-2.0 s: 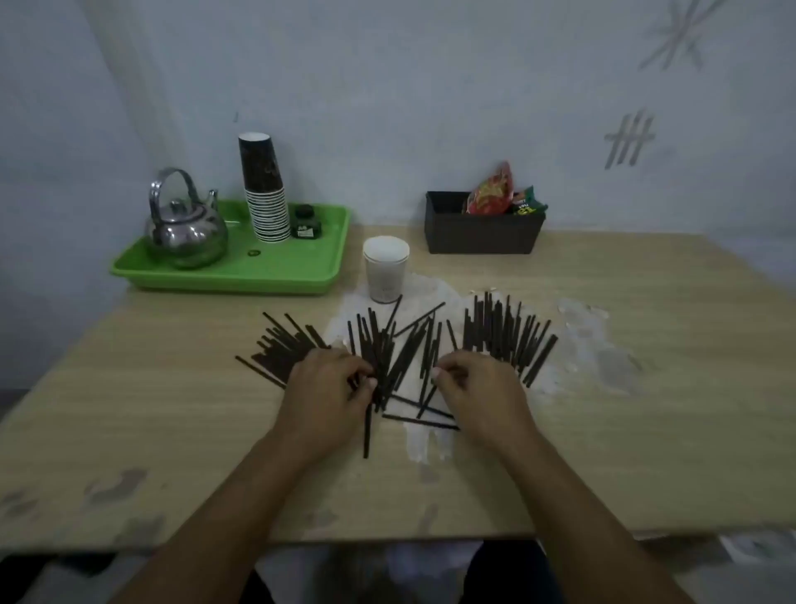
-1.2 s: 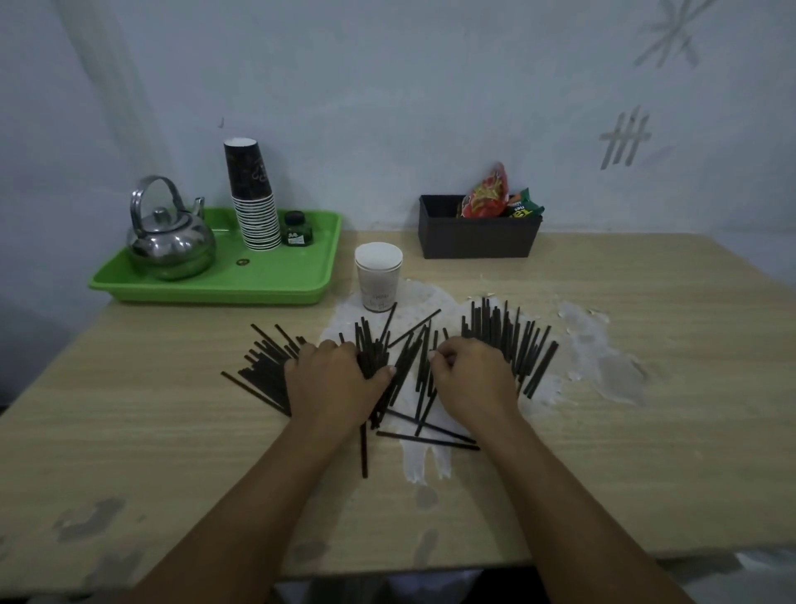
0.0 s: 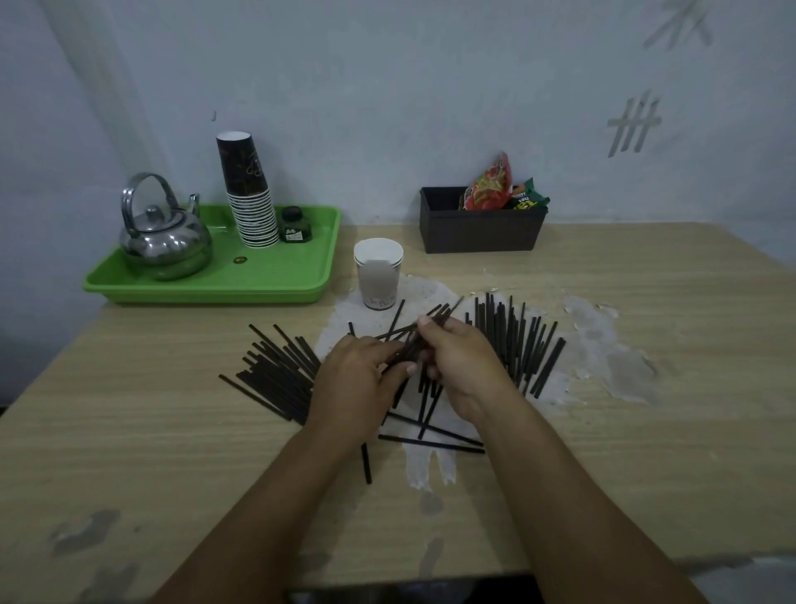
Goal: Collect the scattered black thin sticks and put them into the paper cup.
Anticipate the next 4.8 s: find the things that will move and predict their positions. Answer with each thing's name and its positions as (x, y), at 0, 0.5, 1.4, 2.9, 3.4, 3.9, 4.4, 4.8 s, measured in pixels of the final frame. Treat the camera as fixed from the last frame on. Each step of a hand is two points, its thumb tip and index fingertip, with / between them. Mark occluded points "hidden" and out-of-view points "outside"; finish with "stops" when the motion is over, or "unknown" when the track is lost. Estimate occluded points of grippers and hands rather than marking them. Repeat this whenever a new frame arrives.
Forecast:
bunch of thin black sticks: (414, 345) (477, 336) (473, 325) (511, 325) (518, 323) (540, 349) (519, 337) (532, 324)
bunch of thin black sticks: (402, 387) (402, 387) (407, 336) (418, 340) (405, 307) (392, 294) (424, 301) (423, 297)
left hand: (412, 360)/(409, 343) (389, 338)/(388, 326) (396, 336)/(398, 335) (400, 346)/(398, 341) (398, 309)/(403, 309) (399, 283)/(413, 297) (418, 304)/(435, 297) (427, 281)/(433, 298)
right hand: (420, 318)/(410, 331) (492, 314)/(483, 312) (443, 309)/(457, 299) (492, 305)/(485, 330) (497, 305)/(491, 331) (535, 325)/(564, 354) (509, 336)/(531, 347) (537, 329)/(538, 338)

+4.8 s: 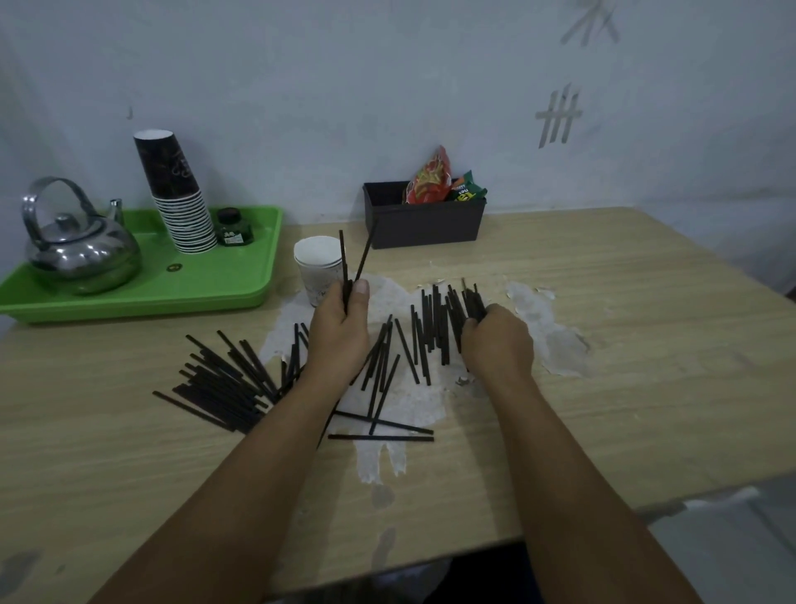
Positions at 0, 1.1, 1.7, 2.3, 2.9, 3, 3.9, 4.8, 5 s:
bunch of thin black sticks: (474, 311) (485, 312) (481, 311) (459, 314) (394, 260) (378, 246) (358, 241) (375, 231) (381, 225)
bunch of thin black sticks: (347, 293) (361, 312) (355, 314) (349, 317) (267, 290) (256, 275) (281, 233) (294, 246) (295, 245)
left hand: (365, 277)/(374, 293) (386, 292)/(384, 308) (383, 292)/(374, 326) (377, 296)/(363, 331) (251, 245)/(281, 280) (230, 226)/(264, 259) (305, 207)/(308, 230) (278, 241)/(282, 239) (288, 251)/(290, 250)
right hand: (479, 317)/(481, 325) (457, 290)/(460, 312) (449, 289)/(454, 317) (423, 295)/(434, 324) (371, 249)/(375, 272) (356, 238)/(359, 260) (335, 239)/(345, 263) (359, 210)/(355, 238) (381, 175)/(364, 203)

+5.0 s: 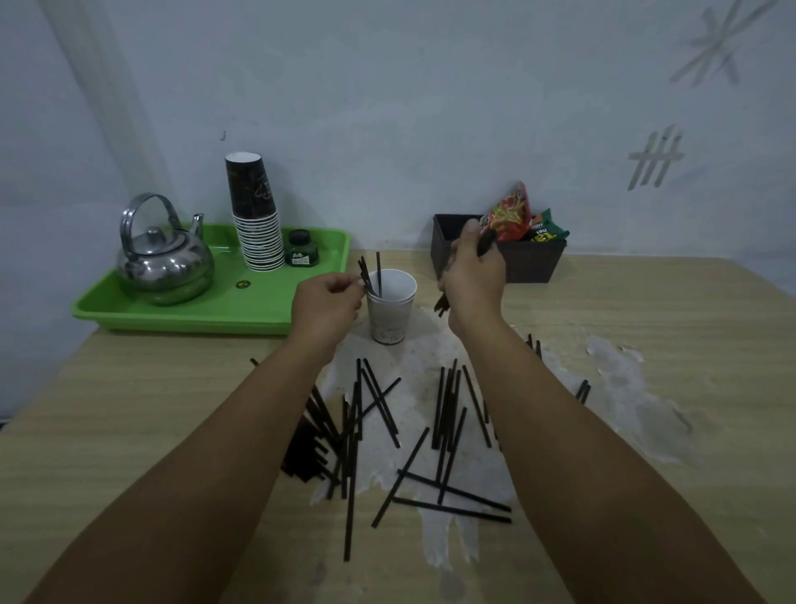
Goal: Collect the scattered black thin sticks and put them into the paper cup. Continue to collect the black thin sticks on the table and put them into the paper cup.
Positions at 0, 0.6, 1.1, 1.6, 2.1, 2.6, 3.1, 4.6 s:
bunch of thin black sticks: (465, 268) (417, 270) (411, 279) stops
bunch of thin black sticks: (534, 347) (534, 347) (534, 347) (534, 347) (534, 347) (560, 393) (559, 382) (643, 366)
left hand: (361, 284)/(364, 283) (360, 283)/(366, 284) (359, 284)/(367, 284) (342, 304)/(350, 308) (448, 375)/(443, 372) (487, 384)/(471, 378) (487, 381)/(474, 375) (491, 373)/(485, 367)
right hand: (472, 216)/(448, 243) (428, 229)/(400, 255) (387, 252)/(411, 259) (458, 299)/(455, 311) (566, 380)/(592, 397) (517, 370)/(554, 383) (541, 384)/(543, 388) (589, 354)/(588, 337)

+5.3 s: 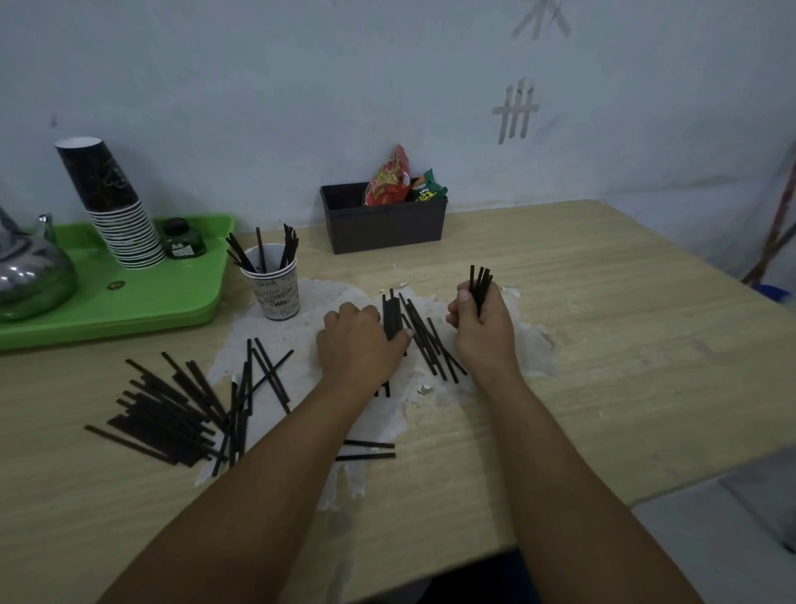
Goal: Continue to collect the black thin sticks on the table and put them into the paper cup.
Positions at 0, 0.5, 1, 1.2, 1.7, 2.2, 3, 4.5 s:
bunch of thin black sticks: (392, 326) (396, 312) (387, 312) (390, 312) (390, 315) (382, 321) (341, 254) (328, 301)
left hand: (409, 325)/(373, 327) (398, 318)/(385, 320) (380, 325)/(374, 322) (376, 322)/(376, 327) (403, 322)/(361, 304) (366, 333)/(363, 342) (349, 263)/(360, 260) (353, 282)/(359, 307)

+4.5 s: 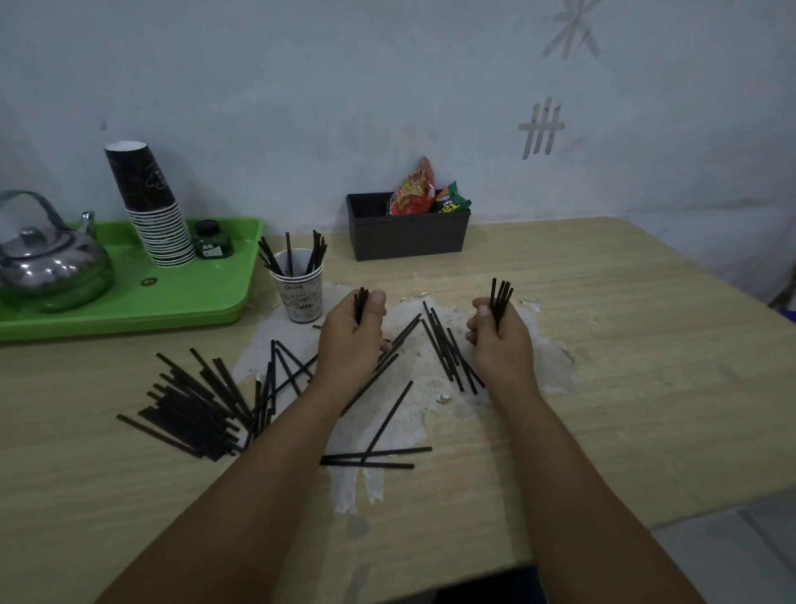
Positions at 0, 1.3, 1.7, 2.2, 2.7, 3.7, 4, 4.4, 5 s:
bunch of thin black sticks: (498, 305) (454, 315) (488, 294) (494, 307) (449, 316) (441, 324) (414, 301) (356, 242) (323, 243)
bunch of thin black sticks: (361, 308) (395, 336) (397, 337) (387, 312) (361, 306) (302, 299) (233, 294) (242, 281) (240, 280)
left hand: (379, 289)/(384, 314) (399, 341)/(386, 345) (389, 345)/(387, 345) (386, 313)/(381, 314) (376, 295)/(380, 308) (322, 273)/(337, 297) (258, 277)/(263, 291) (268, 263)/(269, 271) (271, 264)/(271, 270)
right hand: (487, 306)/(474, 301) (460, 323)/(470, 328) (479, 297)/(469, 294) (478, 304)/(472, 297) (430, 307)/(424, 311) (435, 293)/(415, 319) (417, 264)/(391, 290) (368, 206)/(346, 227) (305, 220)/(302, 230)

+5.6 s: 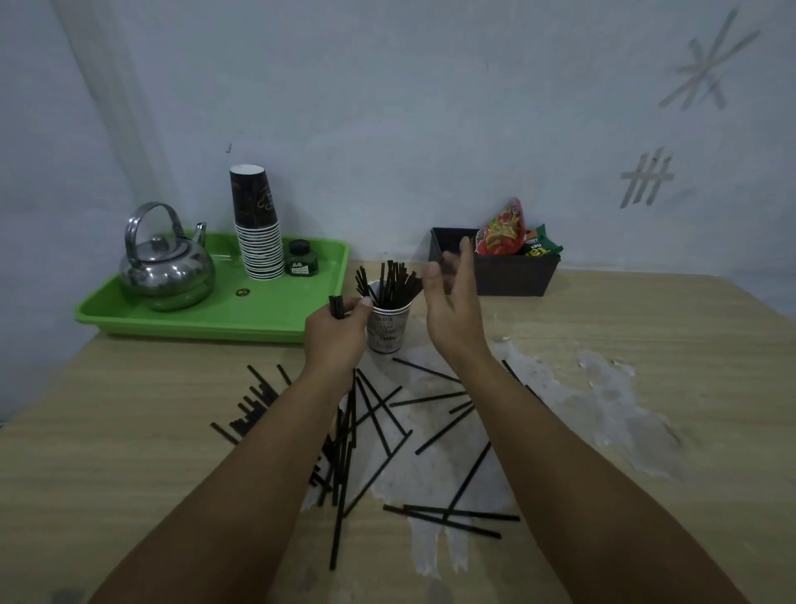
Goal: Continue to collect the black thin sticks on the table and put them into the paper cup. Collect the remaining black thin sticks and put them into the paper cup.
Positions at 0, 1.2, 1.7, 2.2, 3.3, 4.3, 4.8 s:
bunch of thin black sticks: (337, 308) (356, 268) (376, 288) stops
bunch of thin black sticks: (255, 405) (255, 405) (255, 405) (255, 405) (255, 405) (336, 384) (341, 388)
left hand: (368, 294)/(369, 303) (351, 232)/(373, 252) (345, 232)/(343, 225) (374, 248)/(350, 235) (312, 421)/(313, 415) (315, 363)/(330, 366) (337, 368)/(342, 374)
right hand: (428, 264)/(464, 240) (430, 343)/(431, 337) (432, 336)/(431, 332) (444, 329)/(446, 321) (367, 417)/(363, 413) (365, 414)/(395, 398) (407, 395)/(412, 391)

